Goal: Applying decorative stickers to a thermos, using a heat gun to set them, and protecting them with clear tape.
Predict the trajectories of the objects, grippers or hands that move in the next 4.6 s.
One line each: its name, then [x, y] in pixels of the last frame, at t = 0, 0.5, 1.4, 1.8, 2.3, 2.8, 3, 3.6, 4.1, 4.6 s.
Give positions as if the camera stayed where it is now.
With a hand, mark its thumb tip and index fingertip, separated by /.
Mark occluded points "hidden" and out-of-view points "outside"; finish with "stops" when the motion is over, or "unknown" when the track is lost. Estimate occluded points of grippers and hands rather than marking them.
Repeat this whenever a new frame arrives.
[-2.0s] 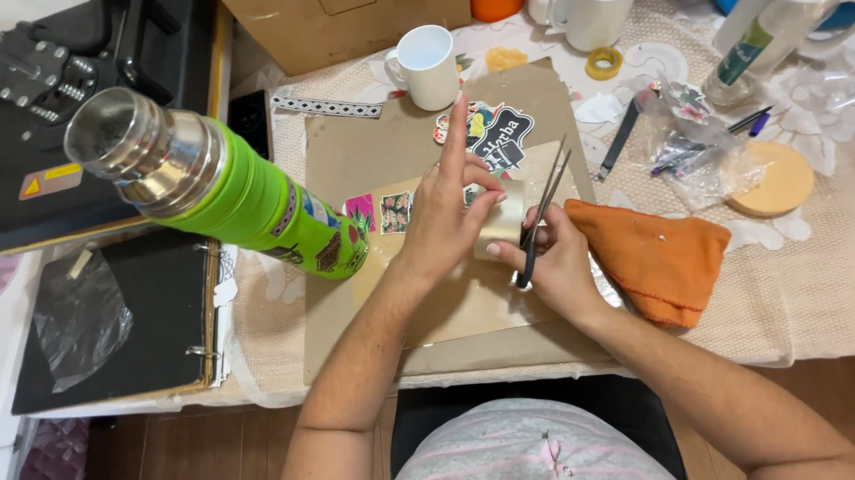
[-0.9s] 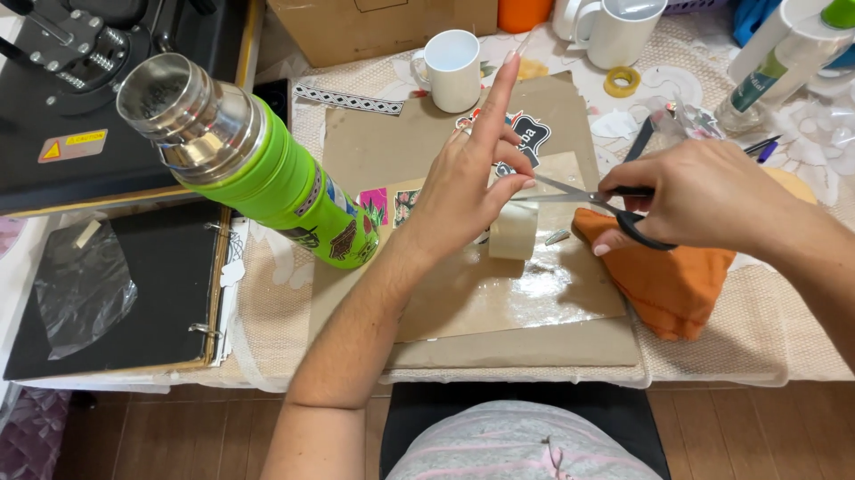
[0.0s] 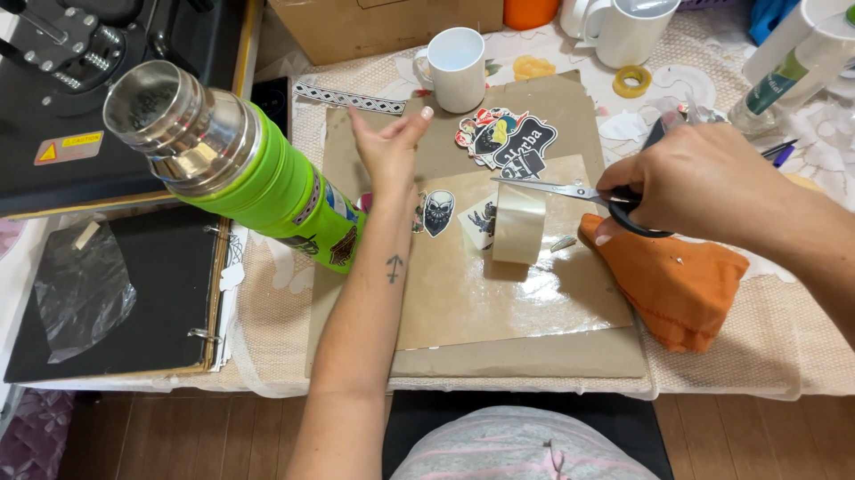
black-handled scissors: [594, 195] [589, 199] [585, 202] [590, 193] [597, 188] [643, 190] [624, 202] [607, 201] [605, 196] [596, 196]
wide roll of clear packing tape: [517, 224] [517, 224] [517, 224] [517, 224] [521, 229] [523, 222] [523, 224] [525, 218] [527, 211] [530, 205]
strip of clear tape: hidden hidden hidden [415, 13] [498, 55] [520, 48] [535, 52] [539, 48] hidden hidden
left hand: [427, 111]/[349, 111] [450, 68]/[386, 91] [437, 66]/[357, 76] [514, 116]/[419, 33] [526, 191]/[493, 75] [538, 188]/[509, 69] [537, 185]/[522, 73] [542, 176]/[523, 66] [459, 99]/[358, 78] [457, 67]/[399, 107]
right hand: [599, 234]/[614, 196] [591, 235]/[615, 205] [589, 230]/[613, 206] [617, 202]/[630, 203] [640, 191]/[634, 191] [644, 245]/[662, 187] [625, 249]/[642, 207] [609, 230]/[623, 203] [635, 211]/[629, 209] [632, 206]/[636, 214]

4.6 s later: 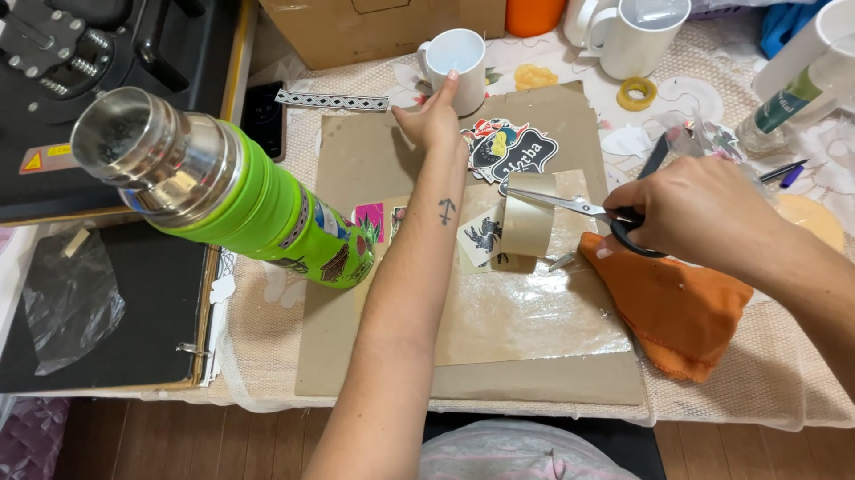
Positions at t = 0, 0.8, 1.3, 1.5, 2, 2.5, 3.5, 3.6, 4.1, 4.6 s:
black-handled scissors: [594, 211] [592, 214] [594, 206] [593, 206] [607, 204] [603, 231] [646, 256] stops
wide roll of clear packing tape: [526, 217] [525, 218] [525, 217] [526, 226] [532, 226] [530, 216] [527, 223] [528, 223] [622, 141] [611, 133]
left hand: [454, 73]/[395, 112] [438, 71]/[352, 90] [537, 220]/[460, 75] [532, 202]/[497, 87] [538, 203]/[510, 90] [535, 191]/[486, 93] [533, 191]/[475, 97] [532, 190]/[476, 97] [511, 201]/[511, 136] [476, 197]/[490, 151]
right hand: [632, 223]/[635, 231] [636, 225]/[643, 237] [631, 213]/[638, 225] [615, 220]/[633, 217] [661, 197]/[647, 206] [629, 237]/[630, 233] [550, 190]/[550, 189] [550, 188]/[565, 185] [591, 178]/[596, 135] [594, 142]/[614, 69]

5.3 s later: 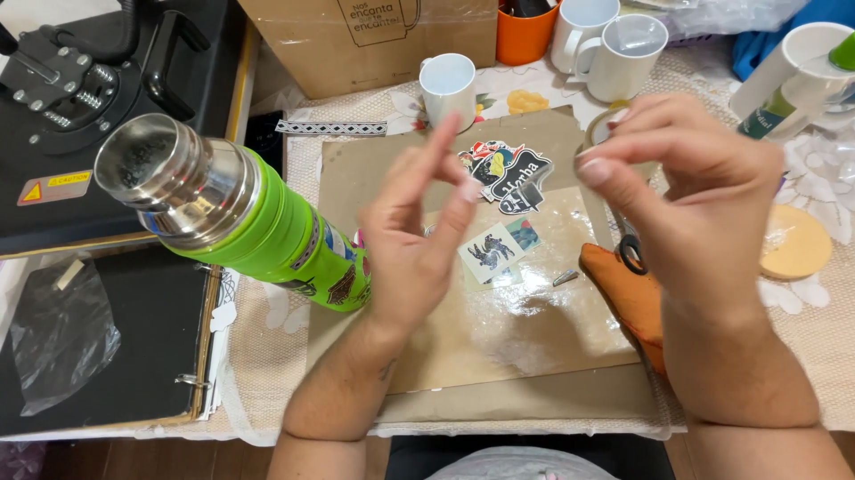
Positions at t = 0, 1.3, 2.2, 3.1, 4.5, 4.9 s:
green thermos with stickers: [252, 220] [252, 220] [252, 220] [291, 215] [437, 270] [432, 269]
strip of clear tape: hidden [531, 204] [532, 208] [422, 287] [494, 262] [446, 282]
left hand: [472, 185]/[449, 118] [516, 215]/[470, 141] [459, 211]/[485, 129] [329, 253]/[288, 197] [430, 273]/[451, 244] [435, 259]/[446, 241]
right hand: [579, 156]/[597, 158] [548, 213]/[556, 194] [584, 229]/[569, 210] [448, 313]/[441, 288] [519, 248]/[510, 255] [465, 288]/[463, 282]

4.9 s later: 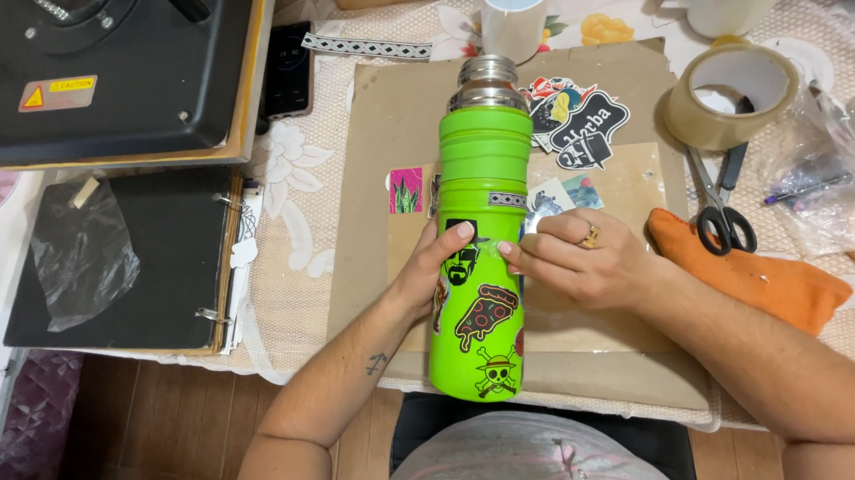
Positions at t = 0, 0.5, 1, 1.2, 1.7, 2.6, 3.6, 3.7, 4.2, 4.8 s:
strip of clear tape: [494, 248] [537, 239] [543, 217] [533, 235] [544, 217] [518, 251] [503, 246] [501, 253] [501, 251] [555, 210]
left hand: [484, 221]/[494, 199] [484, 222]/[494, 198] [490, 224]/[497, 198] [485, 222]/[499, 199] [481, 222]/[492, 196] [477, 222]/[489, 191] [475, 218]/[498, 207] [477, 218]/[500, 210] [480, 220]/[498, 217] [466, 235]/[504, 218]
right hand: [518, 258]/[513, 250] [551, 236]/[546, 232] [554, 198]/[557, 222] [548, 233]/[543, 235] [573, 200]/[598, 223] [539, 258]/[547, 263] [520, 260]/[534, 276] [511, 263]/[527, 279] [508, 271]/[528, 275] [600, 182]/[615, 205]

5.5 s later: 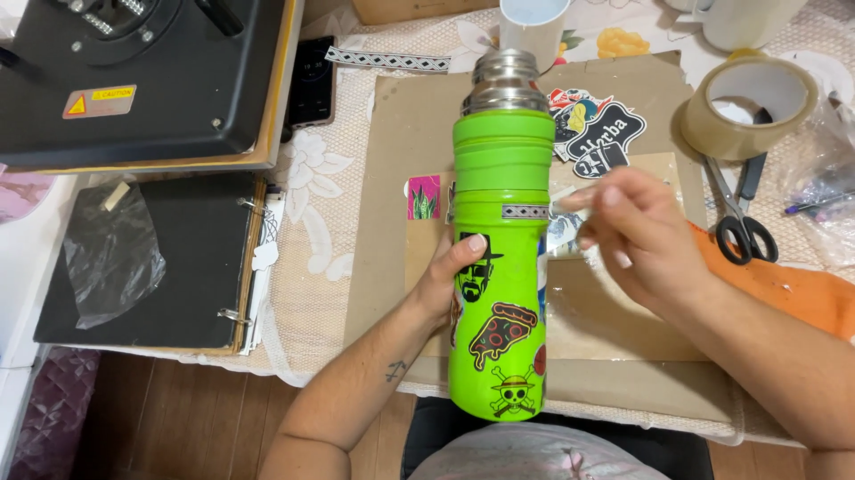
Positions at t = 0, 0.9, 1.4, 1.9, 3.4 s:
strip of clear tape: [558, 216] [515, 264] [557, 242] [513, 250] hidden
left hand: [498, 233]/[509, 212] [488, 220]/[512, 207] [496, 227]/[505, 201] [492, 220]/[500, 199] [480, 230]/[508, 206]
right hand: [599, 193]/[593, 211] [545, 287]/[532, 282] [619, 219]/[607, 231] [530, 271]/[521, 272] [618, 160]/[600, 167]

